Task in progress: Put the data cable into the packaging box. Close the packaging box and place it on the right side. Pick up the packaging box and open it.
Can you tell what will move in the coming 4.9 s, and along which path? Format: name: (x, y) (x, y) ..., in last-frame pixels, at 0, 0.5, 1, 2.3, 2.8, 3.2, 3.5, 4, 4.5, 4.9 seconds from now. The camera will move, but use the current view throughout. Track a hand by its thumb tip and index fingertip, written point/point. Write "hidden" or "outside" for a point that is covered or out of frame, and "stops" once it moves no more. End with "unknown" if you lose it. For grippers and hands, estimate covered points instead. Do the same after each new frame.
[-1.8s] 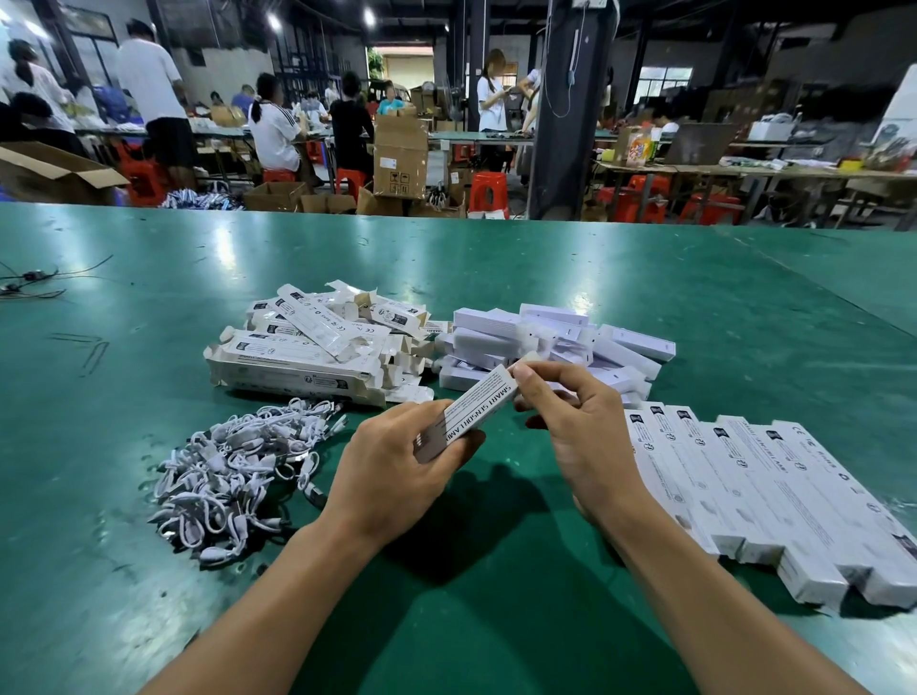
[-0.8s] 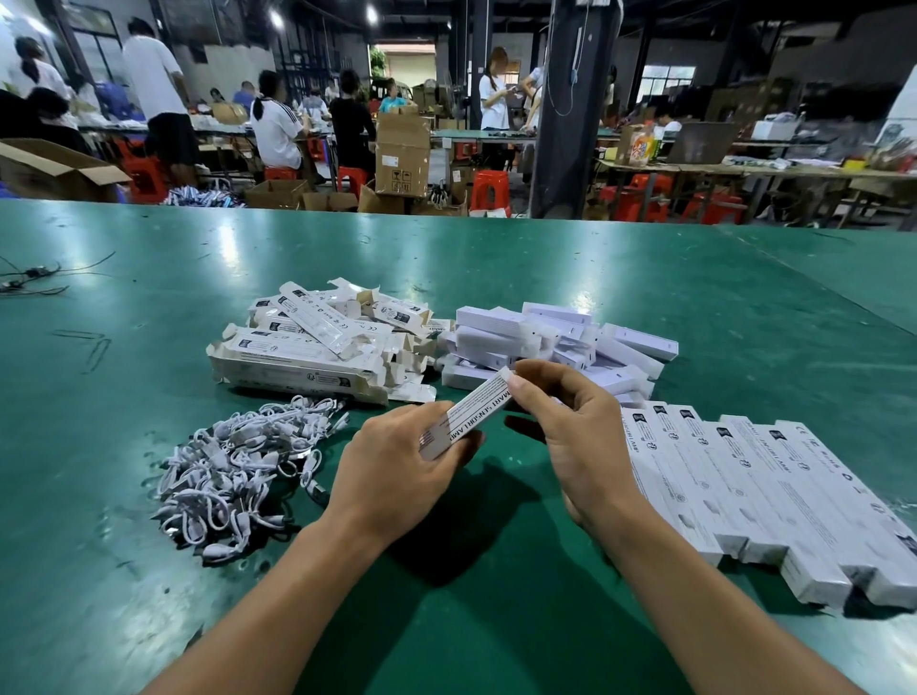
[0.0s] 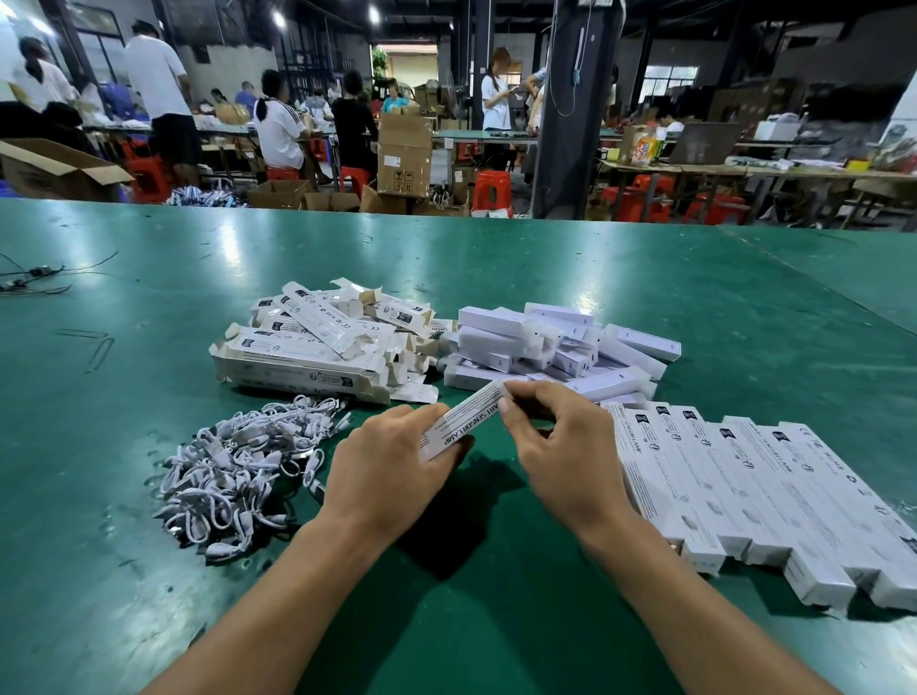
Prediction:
white printed packaging box: (463, 420) (471, 387) (516, 407) (632, 474) stops
white printed packaging box: (304, 367) (304, 367) (304, 367) (304, 367) (304, 367) (304, 367) (299, 366) (346, 365) (387, 389) (407, 393)
left hand: (472, 433)/(458, 411) (473, 408)/(468, 390) (499, 453)/(508, 427) (460, 442)/(468, 435) (414, 406)/(410, 406) (387, 392)/(393, 411) (392, 392)/(399, 408) (406, 385)/(412, 402) (435, 378)/(441, 401) (446, 378)/(460, 400)
right hand: (504, 399)/(501, 390) (488, 402)/(513, 342) (492, 409)/(521, 354) (536, 434)/(543, 435) (435, 436)/(435, 438) (398, 400)/(384, 382) (401, 394)/(385, 383) (440, 384)/(440, 391) (491, 413)/(487, 423) (481, 433)/(488, 396)

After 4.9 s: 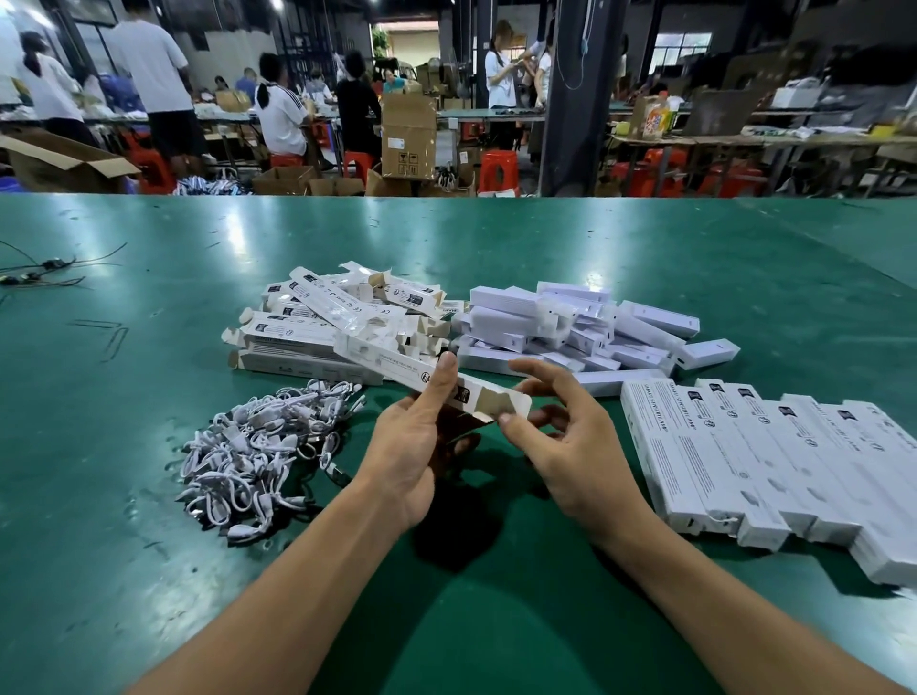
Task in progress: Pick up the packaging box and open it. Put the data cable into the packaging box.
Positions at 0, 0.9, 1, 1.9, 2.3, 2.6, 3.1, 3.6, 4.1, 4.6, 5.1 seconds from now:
white printed packaging box: (421, 374) (420, 375) (413, 372) (410, 372) (402, 359) (408, 346) (410, 351) (491, 364) (478, 357) (477, 383) (486, 393)
white bar-shaped sensor lamp: (618, 383) (618, 383) (618, 383) (618, 383) (618, 383) (618, 383) (618, 383) (624, 379) (557, 407) (571, 364) (613, 352)
left hand: (461, 357)/(474, 380) (476, 370)/(472, 390) (479, 373)/(473, 389) (477, 372)/(469, 384) (489, 374)/(465, 389) (502, 389)/(460, 382) (496, 390)/(458, 388) (463, 418)/(446, 387) (470, 386)/(438, 409) (468, 412)/(436, 411) (476, 426)/(444, 417)
right hand: (498, 412)/(504, 374) (498, 421)/(501, 415) (497, 419)/(503, 412) (489, 411)/(490, 399) (493, 419)/(497, 412) (488, 420)/(495, 418) (491, 427)/(491, 398) (537, 406)/(572, 357) (542, 435)/(516, 389) (580, 353)/(616, 328) (633, 338)/(666, 336)

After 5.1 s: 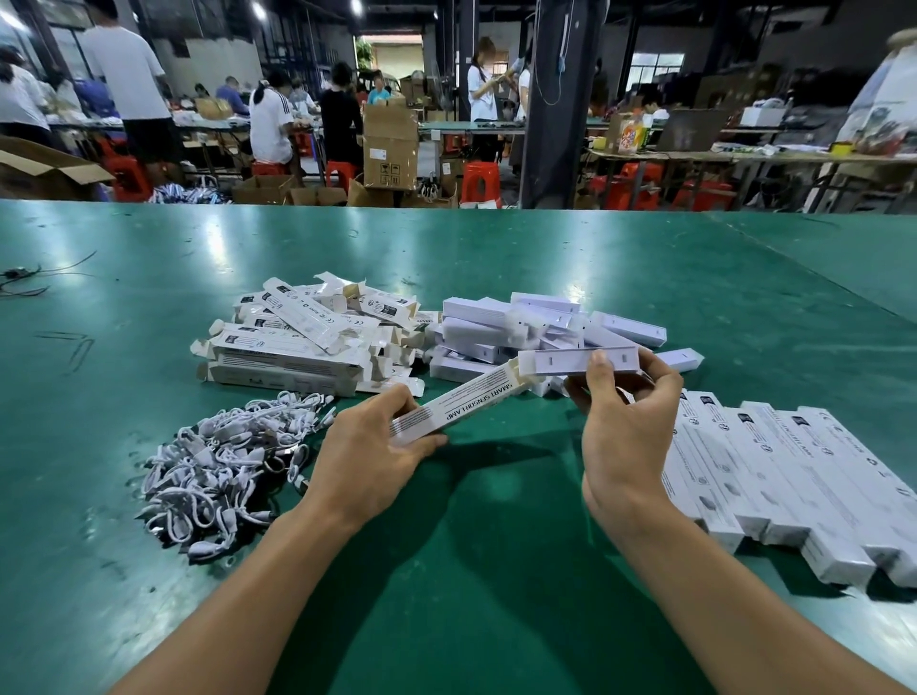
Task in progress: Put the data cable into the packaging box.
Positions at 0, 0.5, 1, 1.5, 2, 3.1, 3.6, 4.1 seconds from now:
white printed packaging box: (456, 403) (459, 403) (464, 409) (459, 410) (468, 402) (443, 349) (471, 352) (405, 346)
left hand: (446, 436)/(414, 427) (447, 441)/(426, 430) (450, 441)/(430, 428) (444, 442)/(427, 428) (452, 441)/(446, 410) (453, 389)/(442, 395) (458, 392)/(437, 372) (427, 380)/(402, 377)
right hand: (596, 348)/(627, 346) (604, 349)/(633, 345) (591, 352)/(618, 343) (581, 346)/(597, 350) (517, 368)/(512, 384) (443, 435)/(447, 427) unknown

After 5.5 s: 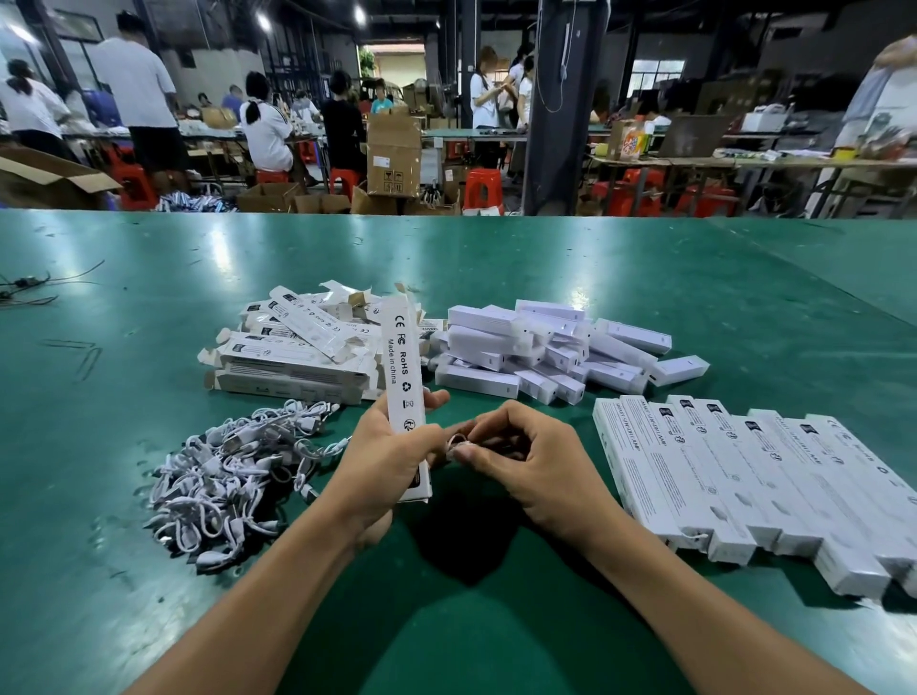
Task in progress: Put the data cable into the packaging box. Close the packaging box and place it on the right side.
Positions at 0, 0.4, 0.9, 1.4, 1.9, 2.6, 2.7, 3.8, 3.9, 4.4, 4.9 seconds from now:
white printed packaging box: (404, 390) (438, 376) (468, 416) (471, 426) (468, 420) (468, 414) (465, 411) (475, 423) (477, 424) (468, 430) (500, 414)
coiled white data cable: (458, 447) (487, 411) (529, 378) hidden hidden hidden hidden hidden hidden hidden hidden
left hand: (443, 448)/(436, 405) (471, 419)/(433, 407) (477, 440)/(457, 433) (479, 447)/(460, 419) (479, 438)/(465, 418) (472, 432)/(464, 413) (468, 431)/(456, 415) (478, 439)/(466, 427) (480, 439)/(465, 429) (470, 442)/(459, 426) (508, 458)/(516, 418)
right hand: (458, 453)/(471, 445) (489, 407)/(503, 399) (534, 370)/(541, 368) (510, 391)/(507, 370) (516, 379)/(514, 361) (526, 373)/(509, 369) (523, 372)/(503, 370) (530, 385)/(522, 384) (530, 386)/(521, 393) (507, 401)/(507, 403) (511, 406)/(531, 347)

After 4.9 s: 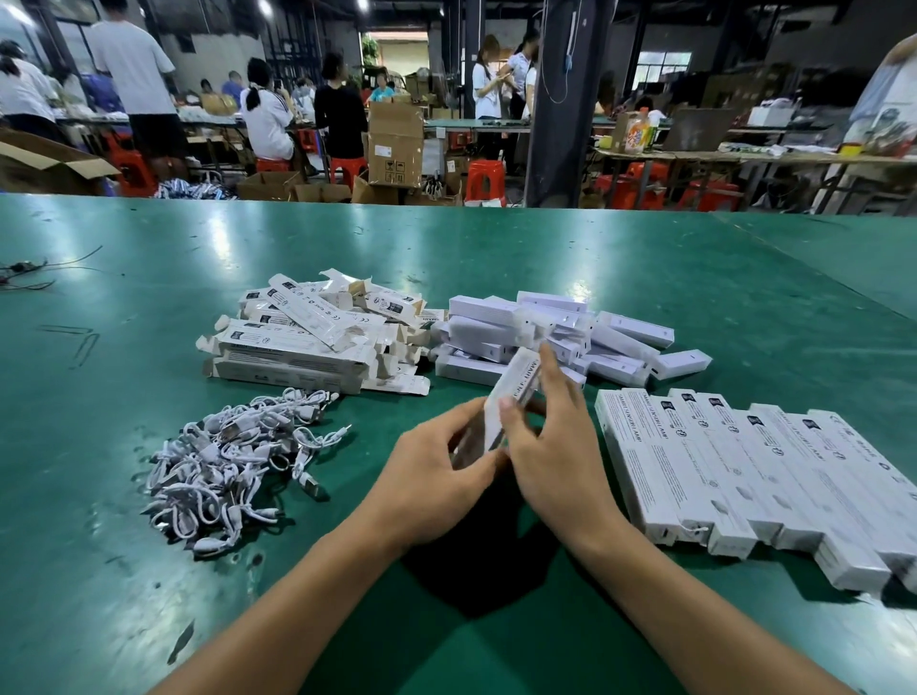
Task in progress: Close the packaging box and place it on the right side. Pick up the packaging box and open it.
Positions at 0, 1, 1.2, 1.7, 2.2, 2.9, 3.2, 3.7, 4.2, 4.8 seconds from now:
white printed packaging box: (502, 403) (594, 409) (603, 456) stops
white printed packaging box: (291, 345) (291, 345) (291, 345) (291, 345) (296, 349) (343, 356) (360, 375) (373, 362) stops
left hand: (508, 449)/(517, 409) (438, 426)/(451, 421) (417, 416)/(421, 408) (416, 411)/(420, 408) (355, 382)/(374, 395) (378, 351)/(411, 382) (400, 352)/(406, 396) (402, 363)/(434, 368) (410, 365)/(429, 364) (415, 369)/(434, 373)
right hand: (512, 397)/(532, 337) (518, 420)/(516, 421) (485, 433)/(495, 428) (500, 417)/(511, 413) (358, 366)/(388, 353) (397, 389)/(409, 375) (424, 435)/(424, 420) (417, 417)/(448, 395) (443, 407)/(450, 393) (452, 408)/(438, 400)

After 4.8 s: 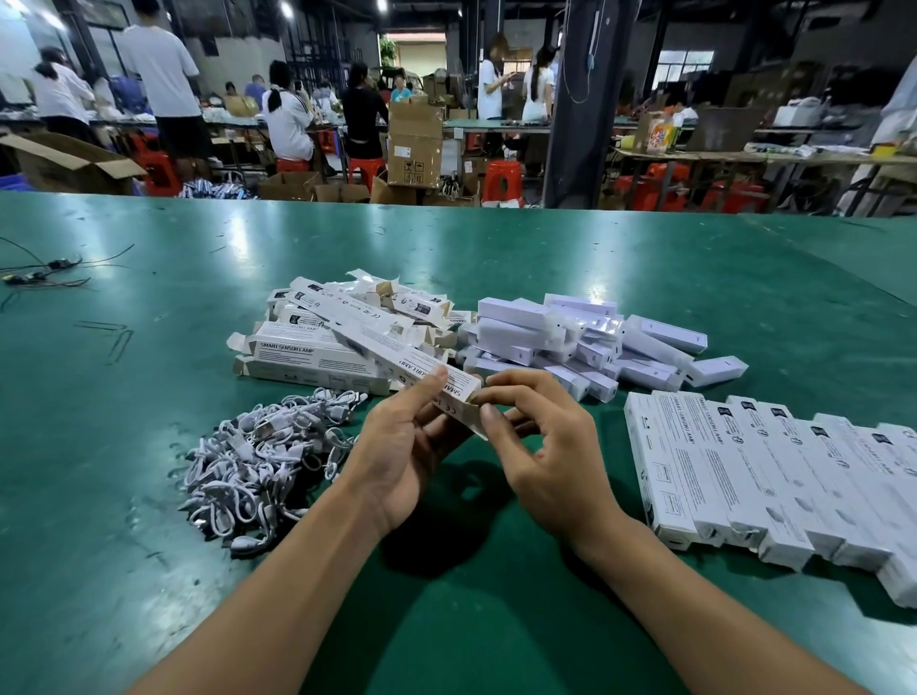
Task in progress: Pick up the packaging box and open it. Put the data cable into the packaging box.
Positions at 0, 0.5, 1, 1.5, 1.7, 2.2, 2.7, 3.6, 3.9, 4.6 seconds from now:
white printed packaging box: (410, 364) (415, 375) (416, 367) (428, 373) (436, 368) (438, 361) (441, 372) (429, 358) (446, 370) (484, 386)
left hand: (451, 372)/(468, 376) (437, 366)/(451, 377) (442, 368)/(455, 377) (445, 369)/(464, 381) (451, 370)/(470, 377) (464, 371)/(479, 381) (462, 364)/(478, 380) (438, 362)/(452, 374) (451, 413)/(440, 378) (478, 407)/(448, 428)
right hand: (487, 412)/(473, 403) (466, 425)/(452, 403) (455, 431)/(444, 402) (465, 426)/(447, 393) (465, 425)/(456, 397) (472, 411)/(472, 395) (486, 405)/(480, 394) (479, 420)/(470, 401) (530, 413)/(551, 374) (556, 407)/(561, 370)

